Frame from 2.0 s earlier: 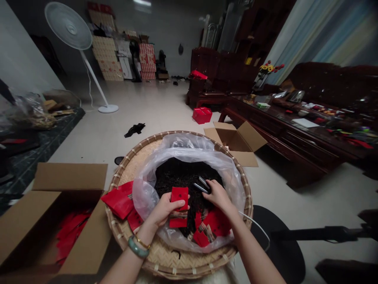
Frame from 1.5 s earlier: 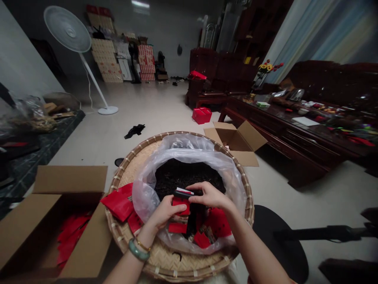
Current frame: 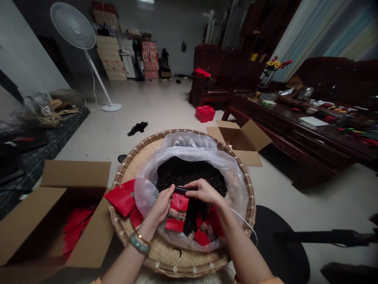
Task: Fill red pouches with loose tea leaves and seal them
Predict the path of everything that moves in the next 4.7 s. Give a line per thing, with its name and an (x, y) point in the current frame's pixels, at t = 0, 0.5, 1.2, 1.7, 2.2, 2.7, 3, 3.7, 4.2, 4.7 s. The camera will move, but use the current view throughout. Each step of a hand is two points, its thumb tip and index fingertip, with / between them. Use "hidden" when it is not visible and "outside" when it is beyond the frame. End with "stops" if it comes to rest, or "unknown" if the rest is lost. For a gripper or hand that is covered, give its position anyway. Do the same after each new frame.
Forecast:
red tea pouch: (177, 211) (176, 205) (175, 200) (174, 200) (175, 200) (174, 200) (174, 200) (171, 197) (178, 203) (88, 177)
black handheld heat sealer: (184, 190) (184, 185) (183, 182) (183, 182) (183, 182) (183, 182) (183, 182) (199, 182) hidden hidden
left hand: (177, 185)/(181, 190) (177, 179)/(181, 186) (176, 176)/(177, 183) (176, 177)/(177, 183) (176, 177)/(178, 183) (177, 177)/(178, 182) (182, 189)/(183, 176) (176, 179)/(176, 179) (178, 180)/(181, 185) unknown
right hand: (186, 195)/(181, 189) (186, 189)/(182, 184) (184, 185)/(179, 180) (184, 186)/(179, 180) (184, 186)/(179, 180) (185, 186)/(180, 180) (185, 186)/(180, 178) (198, 188)/(197, 175) (184, 182)/(186, 187) (162, 175)/(156, 170)

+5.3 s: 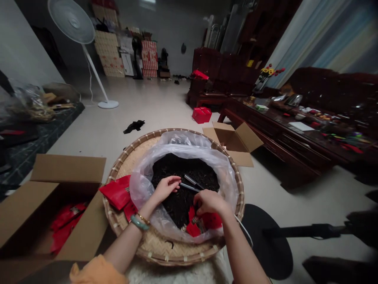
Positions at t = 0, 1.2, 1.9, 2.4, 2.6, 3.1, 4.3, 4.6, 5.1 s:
red tea pouch: hidden (191, 211) (186, 210) (186, 208) (189, 212) (182, 205) (175, 185) (175, 190) (176, 193)
red tea pouch: hidden hidden hidden hidden hidden (185, 221) (189, 213) stops
left hand: (181, 184)/(181, 179) (184, 208)/(189, 199) (180, 204)/(183, 198) (181, 202)/(184, 198) (184, 206)/(188, 203) (182, 192)/(183, 195) (174, 176)/(180, 183) (178, 181)/(181, 190) (182, 185)/(187, 182)
right hand: (198, 214)/(195, 207) (215, 222)/(211, 219) (195, 201)/(195, 187) (197, 201)/(193, 198) (199, 200)/(197, 201) (187, 192)/(182, 182) (182, 181)/(182, 185) (177, 191)/(177, 192) (178, 201)/(179, 206)

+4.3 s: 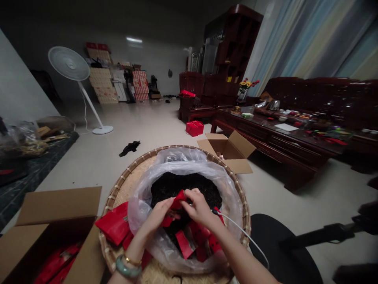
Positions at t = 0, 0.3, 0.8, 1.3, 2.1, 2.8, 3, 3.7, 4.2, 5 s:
red tea pouch: (175, 207) (176, 212) (178, 216) (178, 201) (169, 199) (167, 197) (167, 197) (171, 196) (168, 198) (167, 203)
left hand: (173, 196)/(181, 203) (178, 201)/(182, 211) (183, 205)/(188, 201) (175, 207)/(179, 189) (171, 202)/(169, 190) (170, 201)/(165, 189) (169, 201)/(165, 189) (173, 201)/(169, 188) (171, 202)/(166, 188) (173, 205)/(165, 194)
right hand: (182, 201)/(183, 206) (178, 213)/(179, 214) (180, 224)/(182, 230) (182, 192)/(177, 201) (187, 180)/(182, 172) (181, 183)/(178, 174) (183, 184)/(179, 175) (181, 191)/(173, 184) (176, 192)/(167, 181) (175, 196)/(169, 197)

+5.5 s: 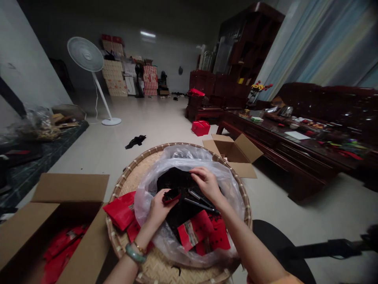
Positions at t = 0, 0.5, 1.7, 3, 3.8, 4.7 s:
red tea pouch: (171, 197) (174, 198) (171, 199) (174, 208) (175, 202) (177, 204)
right hand: (191, 176)/(187, 173) (180, 180)/(175, 178) (176, 203)/(174, 200) (178, 191)/(179, 193) (184, 197)/(181, 198) (188, 200)/(187, 200)

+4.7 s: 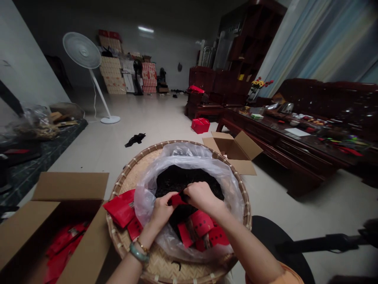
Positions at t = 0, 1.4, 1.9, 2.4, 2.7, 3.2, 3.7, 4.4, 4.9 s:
black handheld heat sealer: hidden hidden hidden (189, 198) (193, 196) (188, 191) (182, 194) stops
red tea pouch: (177, 201) (176, 198) (174, 208) (172, 206) (172, 204) (173, 208) (174, 212) (174, 216) (173, 218)
left hand: (176, 202)/(179, 194) (180, 201)/(178, 197) (174, 191)/(177, 194) (179, 199)/(178, 194) (178, 197)/(177, 192) (181, 201)/(180, 196) (184, 205)/(181, 200) (171, 188)/(180, 189) (171, 188)/(177, 193)
right hand: (188, 197)/(186, 197) (181, 203)/(183, 198) (179, 193)/(178, 191) (187, 189)/(185, 184) (194, 205)/(193, 192) (191, 201)/(185, 187) (184, 204)/(178, 193) (182, 205)/(174, 194) (180, 205)/(172, 193)

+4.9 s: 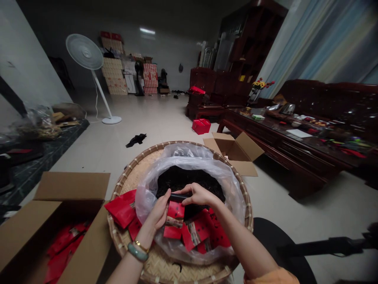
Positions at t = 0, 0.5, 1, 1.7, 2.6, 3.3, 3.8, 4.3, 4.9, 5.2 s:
red tea pouch: (174, 219) (174, 220) (173, 220) (175, 212) hidden (175, 209) stops
right hand: (182, 206)/(173, 194) (182, 206)/(173, 193) (181, 206)/(173, 194) (179, 205)/(176, 197) (177, 202)/(175, 202) stops

